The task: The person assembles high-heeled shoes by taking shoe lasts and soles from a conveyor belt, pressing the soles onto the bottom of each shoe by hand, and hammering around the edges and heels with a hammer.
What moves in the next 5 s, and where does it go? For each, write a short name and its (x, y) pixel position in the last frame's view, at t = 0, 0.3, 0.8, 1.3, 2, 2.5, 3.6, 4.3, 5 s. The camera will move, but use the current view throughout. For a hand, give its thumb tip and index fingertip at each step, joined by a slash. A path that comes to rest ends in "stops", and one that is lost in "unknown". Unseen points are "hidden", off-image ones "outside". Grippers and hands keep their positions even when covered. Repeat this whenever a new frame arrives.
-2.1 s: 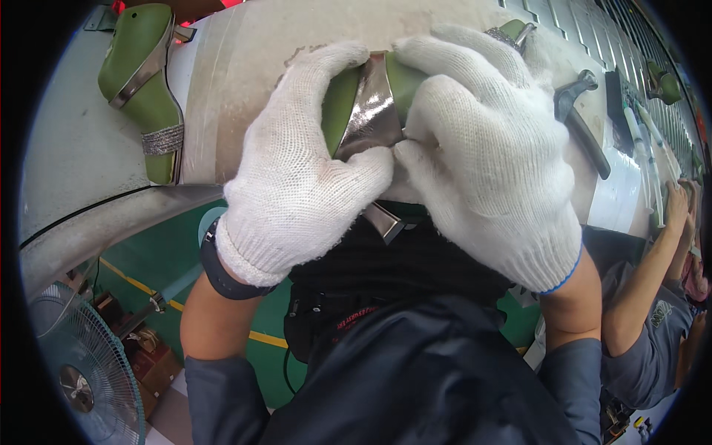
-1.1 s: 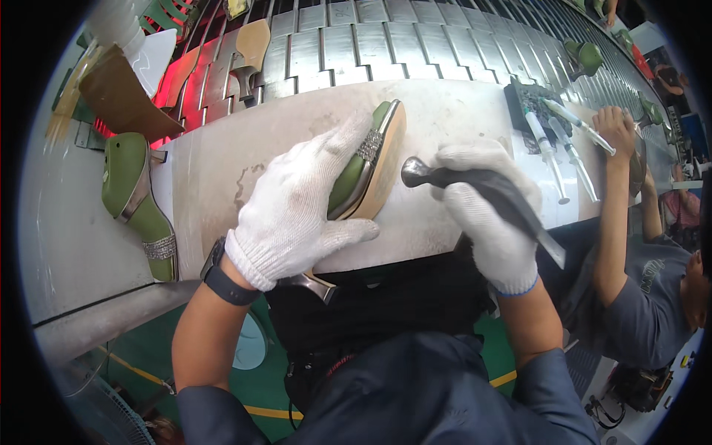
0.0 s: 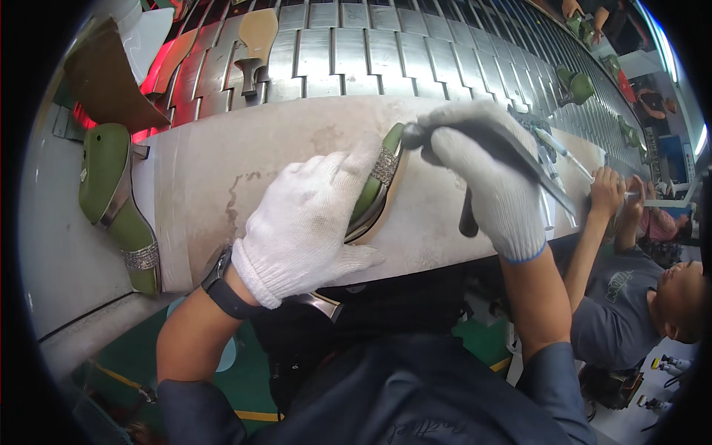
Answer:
high-heeled sandal on green last: (358, 209) (359, 206) (332, 215) (332, 219) (340, 232) (367, 208) (434, 270) (322, 319) (297, 234)
shoemaker's hammer: (484, 150) (444, 249) (381, 300) (361, 325) (440, 275) (465, 226) (608, 387) (528, 413) (463, 291)
left hand: (358, 243)/(368, 136) (361, 240)/(362, 145) (329, 200)/(336, 157) (334, 196)/(340, 156) (337, 204)/(328, 164) (385, 217)/(371, 140) (455, 273)/(523, 167) (399, 348)/(419, 339) (365, 278)/(335, 250)
right hand: (434, 139)/(431, 121) (401, 228)/(400, 200) (356, 271)/(359, 244) (322, 310)/(318, 285) (409, 238)/(421, 214) (416, 218)/(416, 190) (538, 407)/(585, 334) (471, 425)/(481, 397) (423, 304)/(426, 261)

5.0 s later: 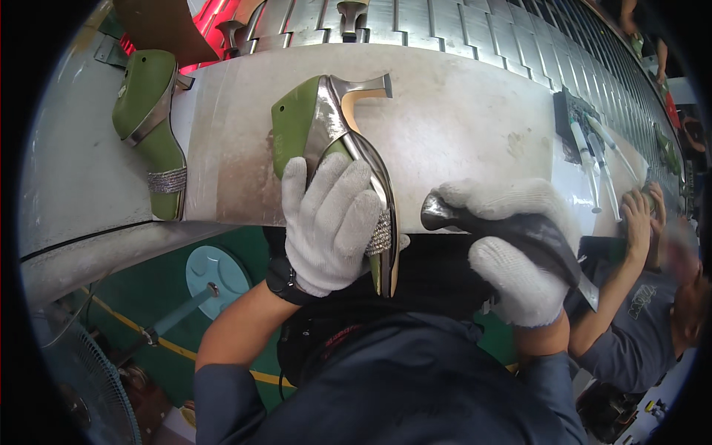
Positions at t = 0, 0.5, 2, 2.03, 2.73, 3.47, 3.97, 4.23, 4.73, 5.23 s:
high-heeled sandal on green last: (339, 161) (335, 156) (346, 168) (346, 167) (349, 177) (343, 168) (339, 160) (339, 166) (273, 176) (393, 136)
shoemaker's hammer: (514, 236) (483, 264) (472, 135) (468, 130) (440, 88) (429, 67) (456, 336) (511, 302) (448, 142) hidden
left hand: (402, 224)/(377, 182) (377, 210)/(378, 193) (395, 218)/(394, 208) (397, 217)/(394, 208) (404, 234)/(400, 225) (395, 221)/(389, 212) (386, 214)/(378, 190) (402, 226)/(376, 176) (270, 268)/(225, 166) (319, 167)/(301, 131)
right hand: (466, 250)/(476, 199) (429, 272)/(421, 242) (437, 166)/(425, 142) (434, 162)/(422, 139) (404, 135)/(405, 116) (386, 103)/(378, 100) (408, 321)/(411, 297) (474, 302)/(488, 256) (459, 155)/(452, 113) (522, 148)/(451, 113)

